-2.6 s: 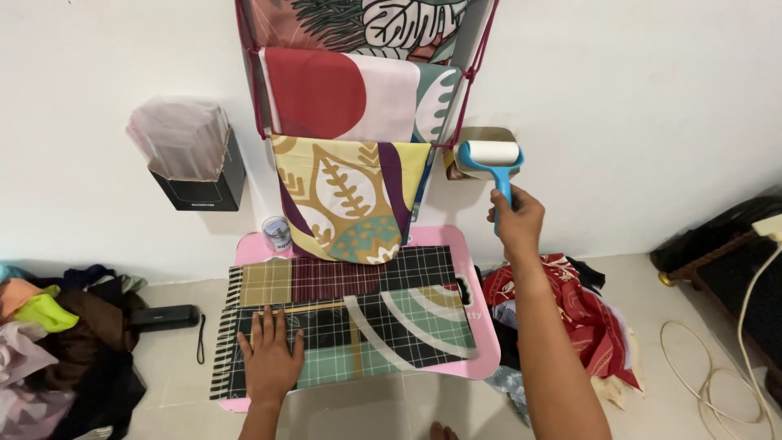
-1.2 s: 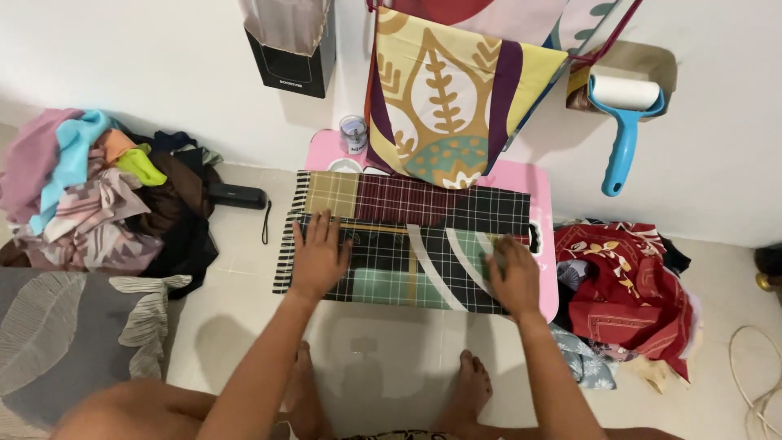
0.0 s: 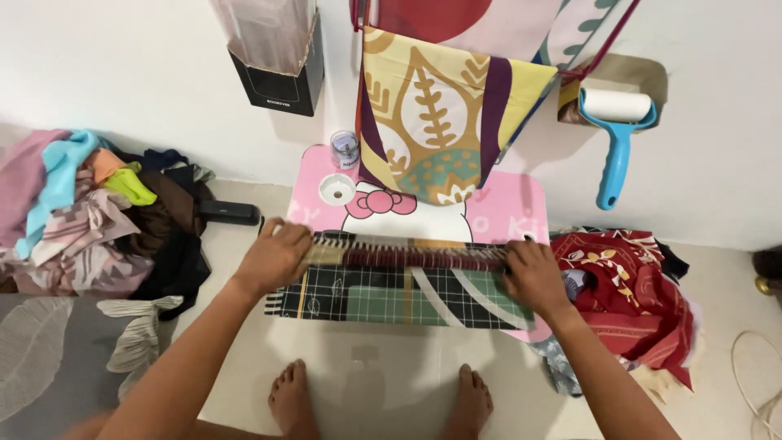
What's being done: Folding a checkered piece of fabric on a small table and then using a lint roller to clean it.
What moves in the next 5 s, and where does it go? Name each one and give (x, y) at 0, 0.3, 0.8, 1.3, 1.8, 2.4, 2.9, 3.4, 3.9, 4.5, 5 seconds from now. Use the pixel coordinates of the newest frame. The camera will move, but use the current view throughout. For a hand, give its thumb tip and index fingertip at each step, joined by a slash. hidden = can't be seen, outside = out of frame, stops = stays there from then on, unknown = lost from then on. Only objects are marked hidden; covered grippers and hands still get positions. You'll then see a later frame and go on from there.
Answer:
black checkered fabric: (401, 275) (405, 275) (402, 274) (403, 260) (407, 254) stops
left hand: (308, 261)/(307, 244) (303, 273)/(321, 245) (324, 282)/(323, 253) (329, 263)/(324, 240) (302, 285)/(310, 274) (296, 275)/(301, 270) (290, 282)/(292, 276) (286, 275)/(290, 268) (285, 267)/(286, 262) (291, 284)/(288, 281) (289, 288)/(285, 288)
right hand: (504, 275)/(507, 259) (510, 293)/(493, 263) (491, 290)/(487, 271) (494, 272)/(493, 252) (521, 291)/(520, 289) (520, 302)/(518, 299) (523, 306)/(520, 305) (527, 306)/(525, 301) (540, 286)/(535, 280) (529, 305)/(528, 301) (529, 309)/(528, 305)

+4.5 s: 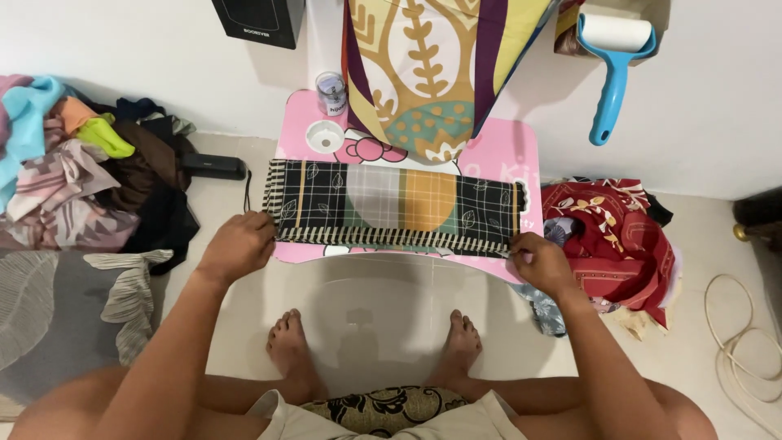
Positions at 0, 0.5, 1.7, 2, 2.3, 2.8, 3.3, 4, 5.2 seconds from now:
left hand: (274, 239)/(271, 236) (272, 242)/(268, 243) (262, 217)/(259, 214) (263, 228)/(265, 226) (262, 234)/(263, 231) (268, 238)/(268, 225) (264, 219)/(261, 203) (264, 212)/(271, 192) (372, 216)/(362, 188)
right hand: (515, 257)/(514, 253) (515, 262)/(514, 258) (507, 267)/(507, 261) (506, 268)/(507, 261) (506, 268)/(506, 262) (499, 245)/(504, 236) (332, 258)/(350, 203) (331, 267)/(340, 208) (422, 220)/(443, 194)

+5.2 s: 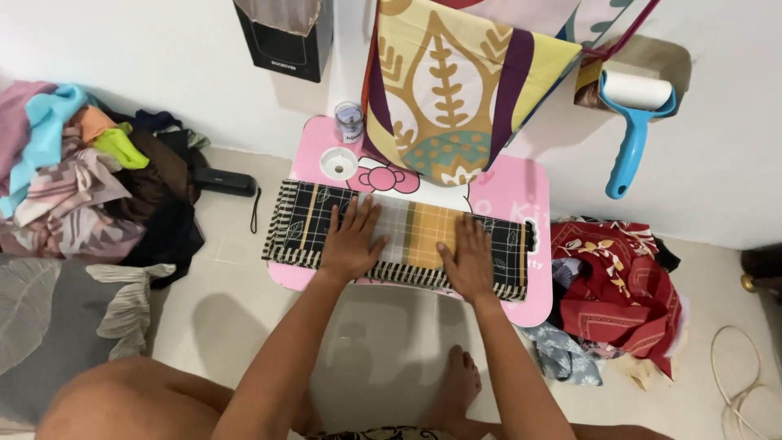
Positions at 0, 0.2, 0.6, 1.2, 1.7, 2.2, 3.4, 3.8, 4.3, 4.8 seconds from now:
blue lint roller: (637, 119) (637, 119) (637, 119) (637, 119) (656, 104) (687, 109) (351, 209) (375, 234) (337, 221) (341, 231)
left hand: (388, 237)/(378, 208) (382, 233)/(368, 205) (332, 214)/(314, 188) (350, 216)/(329, 186) (457, 306)/(452, 260) (438, 315)/(442, 267) (425, 307)/(433, 275) (428, 312)/(436, 278) stops
right hand: (437, 244)/(458, 219) (470, 247)/(497, 226) (491, 249)/(522, 233) (576, 246)/(582, 242) (626, 153)/(668, 143) (689, 155)/(710, 140) (367, 221)/(368, 204) (387, 246)/(393, 228) (350, 232)/(355, 213) (358, 242)/(359, 225)

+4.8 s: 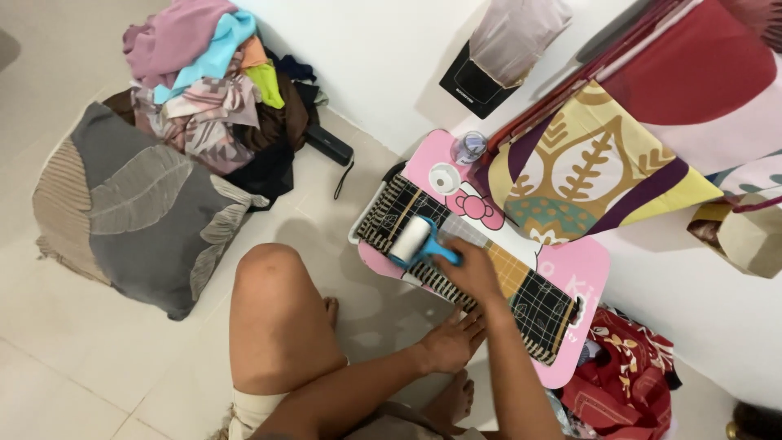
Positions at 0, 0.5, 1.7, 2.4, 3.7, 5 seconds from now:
blue lint roller: (425, 244) (462, 223) (508, 266) (481, 282) (549, 338) (561, 317)
left hand: (469, 351)/(486, 324) (423, 235)/(420, 211) (430, 229)/(424, 199) stops
right hand: (437, 261)/(441, 245) (475, 235)/(481, 231) (528, 276)/(533, 277) (501, 289)/(507, 292) (567, 350)/(578, 354) (574, 335)/(582, 325)

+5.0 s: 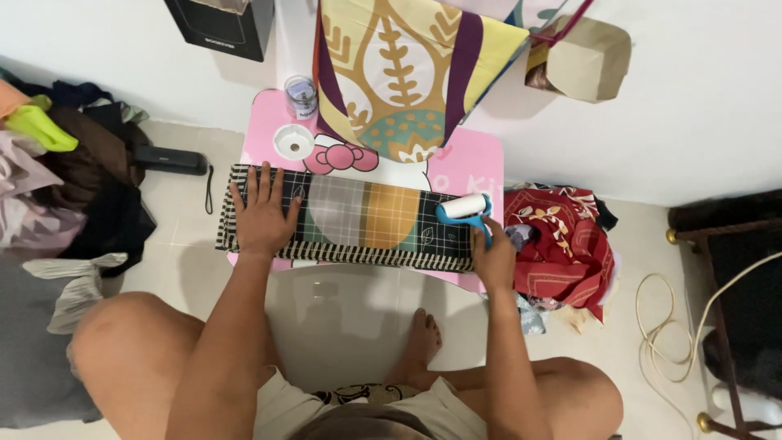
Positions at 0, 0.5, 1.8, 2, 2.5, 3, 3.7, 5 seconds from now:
blue lint roller: (470, 218) (476, 265) (399, 196) (402, 229) (367, 206) (353, 260) (408, 203) (353, 253)
left hand: (299, 197)/(280, 169) (300, 198)/(281, 168) (245, 223)/(237, 187) (238, 222)/(239, 186) (230, 226)/(231, 185) (238, 227)/(230, 198) (237, 229)/(230, 202) (273, 239)/(271, 204)
right hand: (476, 231)/(481, 219) (481, 284)/(485, 269) (402, 212)/(411, 202) (399, 250)/(410, 239) (364, 220)/(376, 214) (346, 277)/(364, 267) (414, 228)/(423, 229) (354, 274)/(362, 259)

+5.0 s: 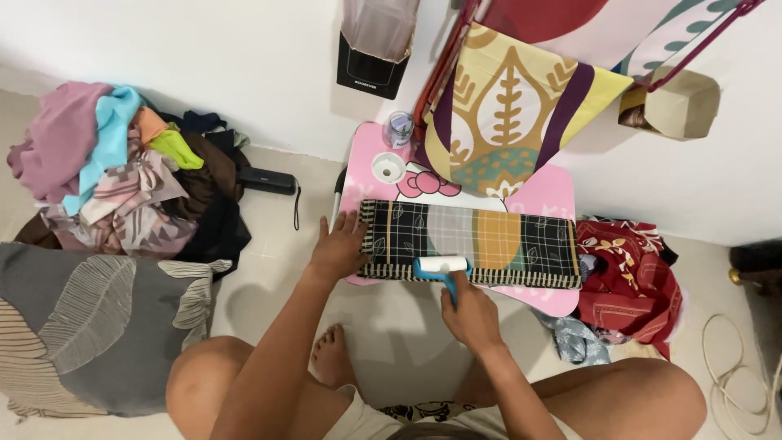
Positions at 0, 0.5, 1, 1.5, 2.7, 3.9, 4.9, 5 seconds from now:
blue lint roller: (444, 275) (425, 217) (399, 223) (392, 271) (418, 229) (459, 253) (480, 233) (481, 238)
left hand: (365, 258)/(363, 226) (364, 256)/(361, 223) (359, 256)/(354, 219) (349, 243)/(340, 212) (372, 251)/(372, 221) (363, 259)/(363, 214) (343, 257)/(347, 212) (342, 256)/(345, 212)
right hand: (446, 294)/(451, 281) (422, 233)/(431, 224) (400, 238)/(405, 229) (393, 291)/(397, 285) (415, 244)/(424, 232) (456, 269)/(464, 255) (482, 245)/(489, 232) (481, 251)/(488, 237)

